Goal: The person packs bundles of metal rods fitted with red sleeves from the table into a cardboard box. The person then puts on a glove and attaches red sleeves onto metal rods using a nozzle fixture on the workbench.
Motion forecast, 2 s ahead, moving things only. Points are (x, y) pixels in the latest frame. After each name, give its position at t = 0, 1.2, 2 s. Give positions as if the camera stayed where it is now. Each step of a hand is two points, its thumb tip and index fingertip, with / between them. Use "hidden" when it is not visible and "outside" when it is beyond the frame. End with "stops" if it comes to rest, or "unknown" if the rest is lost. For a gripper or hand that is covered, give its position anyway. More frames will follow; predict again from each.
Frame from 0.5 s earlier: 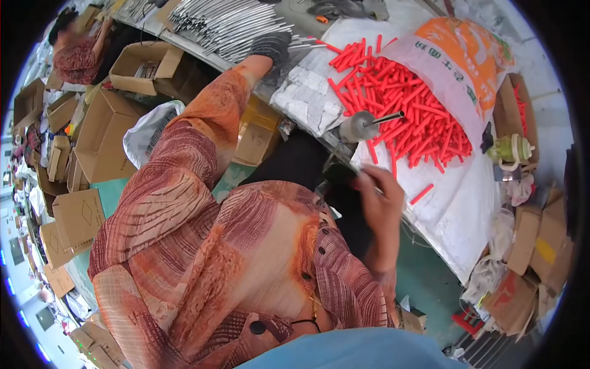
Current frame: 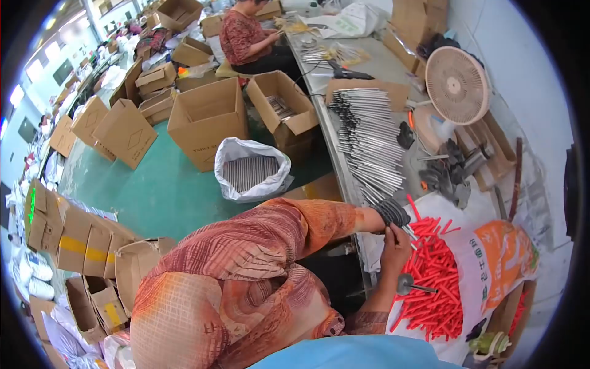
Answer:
bundle of metal rods: (391, 216) (372, 145) (409, 235)
red sleeve: hidden (403, 341) (437, 303)
left hand: (382, 226)/(384, 223) (379, 140)/(383, 142) (412, 248)/(416, 244)
right hand: (388, 229)/(392, 224) (405, 339)/(410, 347) (448, 307)/(456, 312)

